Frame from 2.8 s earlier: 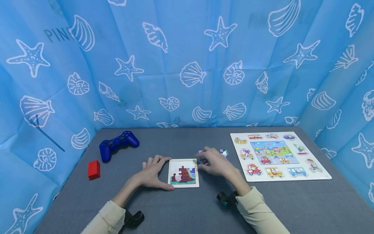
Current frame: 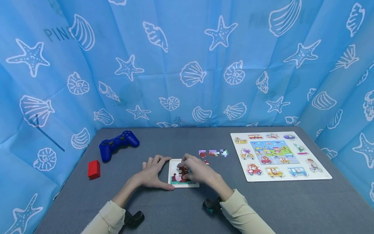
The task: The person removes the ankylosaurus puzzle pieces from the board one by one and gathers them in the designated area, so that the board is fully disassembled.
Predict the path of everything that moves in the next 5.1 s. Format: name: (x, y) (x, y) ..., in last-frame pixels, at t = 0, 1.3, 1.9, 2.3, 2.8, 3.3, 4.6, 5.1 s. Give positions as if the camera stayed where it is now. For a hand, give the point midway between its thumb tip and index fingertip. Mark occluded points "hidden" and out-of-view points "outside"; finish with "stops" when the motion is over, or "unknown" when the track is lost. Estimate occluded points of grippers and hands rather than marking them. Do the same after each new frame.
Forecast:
dark red puzzle piece: (183, 171) (183, 171) (192, 167) (205, 166) (213, 165) (215, 163) stops
right hand: (183, 173) (184, 172) (194, 167) (207, 165) (216, 165) (219, 163) (221, 163) (217, 161)

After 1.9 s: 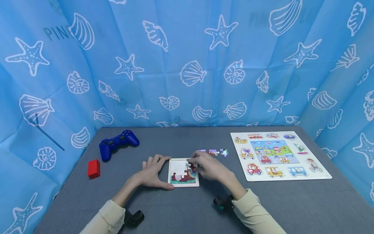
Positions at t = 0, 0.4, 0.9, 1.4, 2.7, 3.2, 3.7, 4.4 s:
dark red puzzle piece: (192, 166) (205, 166) (213, 165) (215, 163) stops
right hand: (194, 166) (207, 164) (215, 165) (219, 162) (220, 163) (217, 161) (204, 162) (192, 170)

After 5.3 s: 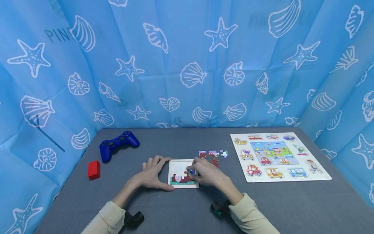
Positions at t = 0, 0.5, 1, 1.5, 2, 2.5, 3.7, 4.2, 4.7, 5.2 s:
blue and orange puzzle piece: (192, 172) (192, 172) (191, 172) (191, 172) (199, 170) (211, 166) (227, 163) stops
right hand: (193, 174) (192, 174) (192, 174) (192, 172) (201, 170) (213, 167) (227, 164) (228, 164) (227, 163) (217, 160)

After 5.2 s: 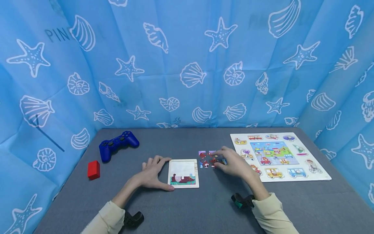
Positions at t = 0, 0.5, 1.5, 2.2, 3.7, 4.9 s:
right hand: (217, 160) (200, 164) (176, 176) (178, 179) (180, 183) (179, 185)

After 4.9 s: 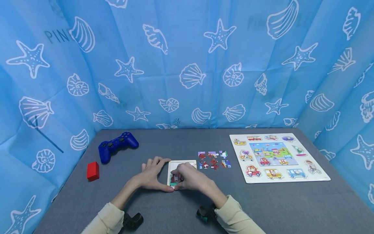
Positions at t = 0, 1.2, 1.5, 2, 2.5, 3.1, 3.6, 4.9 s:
green and maroon corner puzzle piece: (174, 181) (179, 178) (187, 175) (203, 177) (204, 177) (205, 177) (204, 177) hidden
right hand: (179, 186) (182, 177) (191, 176) (206, 176) (208, 175) (209, 179) (209, 178) (192, 177)

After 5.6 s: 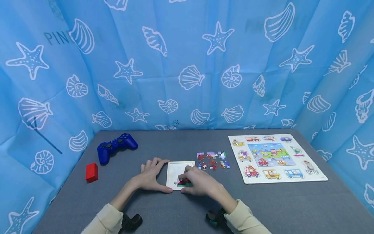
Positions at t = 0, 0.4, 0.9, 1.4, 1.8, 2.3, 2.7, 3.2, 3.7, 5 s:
pink, maroon and green puzzle piece: (181, 183) (181, 183) (181, 183) (181, 182) (181, 183) (181, 183) (188, 181) (207, 177) (213, 176) (214, 176)
right hand: (183, 185) (182, 185) (182, 185) (182, 185) (182, 184) (182, 184) (190, 181) (205, 178) (214, 176) (216, 177)

